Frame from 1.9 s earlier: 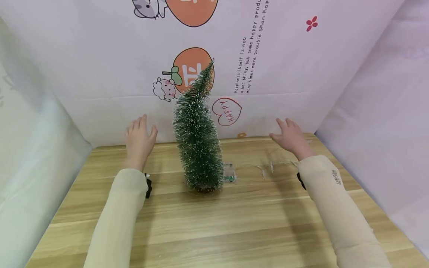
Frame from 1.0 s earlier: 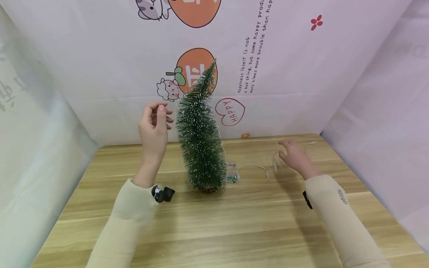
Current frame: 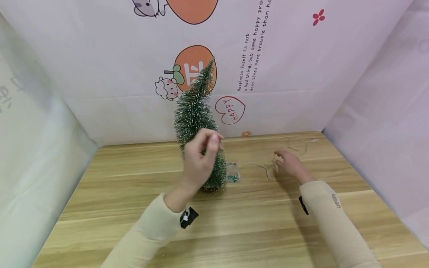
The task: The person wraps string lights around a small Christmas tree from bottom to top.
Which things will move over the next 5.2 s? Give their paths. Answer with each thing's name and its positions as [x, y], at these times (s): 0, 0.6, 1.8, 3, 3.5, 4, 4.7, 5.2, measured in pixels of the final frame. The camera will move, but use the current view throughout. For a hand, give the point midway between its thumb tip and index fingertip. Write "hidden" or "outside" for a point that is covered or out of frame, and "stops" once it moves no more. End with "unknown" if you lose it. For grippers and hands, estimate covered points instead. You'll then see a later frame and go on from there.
clear string lights with star and snowflake bulbs: [276, 162] [274, 163] [275, 173] [265, 155] [262, 155] [267, 157] [276, 156] [274, 155]
left hand: [224, 139] [269, 169] [252, 169] [264, 160] [263, 156] [267, 160] [259, 152] [260, 157]
right hand: [279, 156] [278, 163] [280, 173] [272, 155] [268, 156] [274, 157] [285, 159] [284, 154]

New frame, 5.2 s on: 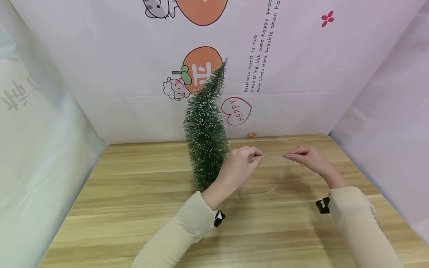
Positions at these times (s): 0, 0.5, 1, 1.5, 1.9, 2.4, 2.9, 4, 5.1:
clear string lights with star and snowflake bulbs: [280, 156] [280, 155] [281, 161] [279, 160] [273, 153] [273, 151] [270, 147] [258, 145] [240, 139]
left hand: [266, 157] [266, 166] [273, 178] [266, 170] [263, 166] [257, 169] [260, 173] [259, 161] [226, 141]
right hand: [290, 156] [290, 151] [288, 146] [284, 146] [287, 138] [295, 141] [291, 131] [273, 134] [277, 146]

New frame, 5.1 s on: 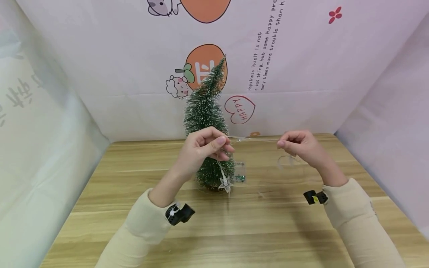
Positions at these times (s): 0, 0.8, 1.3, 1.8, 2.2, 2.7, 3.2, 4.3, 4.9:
clear string lights with star and snowflake bulbs: [245, 138] [243, 137] [242, 138] [241, 137] [241, 138] [240, 138] [238, 134] [238, 136] [229, 128]
left hand: [231, 141] [218, 138] [217, 140] [215, 141] [214, 140] [215, 141] [211, 140] [219, 152] [198, 142]
right hand: [283, 146] [290, 144] [285, 142] [286, 140] [286, 142] [286, 139] [291, 134] [300, 99] [300, 100]

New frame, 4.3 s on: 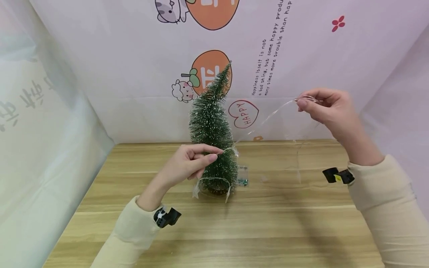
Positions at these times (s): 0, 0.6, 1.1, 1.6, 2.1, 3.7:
clear string lights with star and snowflake bulbs: [241, 138] [233, 131] [226, 129] [222, 124] [220, 103] hidden
left hand: [223, 154] [202, 144] [198, 137] [185, 132] [176, 126] unknown
right hand: [303, 104] [303, 105] [294, 110] [307, 113] [336, 64] unknown

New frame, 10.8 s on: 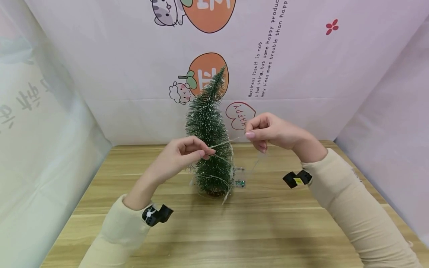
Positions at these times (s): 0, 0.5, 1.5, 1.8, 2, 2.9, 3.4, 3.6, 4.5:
clear string lights with star and snowflake bulbs: [218, 155] [218, 152] [213, 159] [213, 153] [212, 153] [207, 153] [209, 154] [211, 154] hidden
left hand: [212, 153] [210, 152] [199, 146] [196, 140] [194, 136] [183, 132] stops
right hand: [255, 142] [261, 137] [273, 134] [275, 134] [274, 131] [326, 61] [316, 9] outside unknown

